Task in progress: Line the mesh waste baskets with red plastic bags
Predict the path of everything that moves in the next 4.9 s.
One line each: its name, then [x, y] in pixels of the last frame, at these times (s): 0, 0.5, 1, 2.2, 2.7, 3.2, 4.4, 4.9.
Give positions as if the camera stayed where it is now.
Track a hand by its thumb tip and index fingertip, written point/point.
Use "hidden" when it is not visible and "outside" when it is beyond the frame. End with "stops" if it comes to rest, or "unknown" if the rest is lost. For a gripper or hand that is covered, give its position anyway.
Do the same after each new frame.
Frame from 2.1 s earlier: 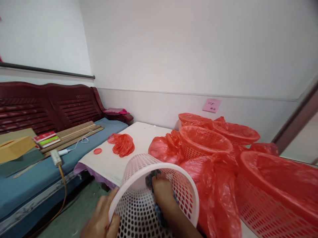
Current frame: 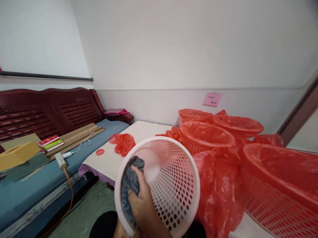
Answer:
pale pink mesh waste basket: hidden [161, 196] [162, 196] [145, 184] [143, 184] [153, 197] [155, 195] [161, 197]
gray-blue speckled cleaning cloth: [130, 185] [151, 200] [164, 173] [175, 202] [175, 192] [159, 177] [153, 196] hidden
right hand: [134, 190]/[134, 166] [144, 231]/[137, 214] [160, 186]/[160, 187] [189, 202]/[187, 192] [183, 183]/[181, 182] [171, 176]/[165, 172] [158, 205]/[153, 204] unknown

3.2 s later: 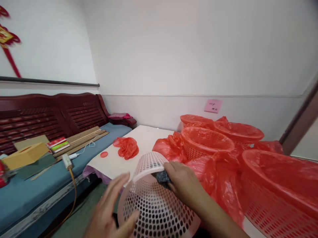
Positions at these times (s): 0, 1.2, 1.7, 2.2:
pale pink mesh waste basket: [156, 196] [157, 195] [163, 197] [149, 195]
gray-blue speckled cleaning cloth: [162, 178] [155, 198] hidden hidden
left hand: [136, 201]/[129, 173] [132, 198]/[129, 185] [136, 207]/[135, 195] [126, 202]/[124, 191]
right hand: [172, 177]/[167, 173] [160, 207]/[155, 206] unknown

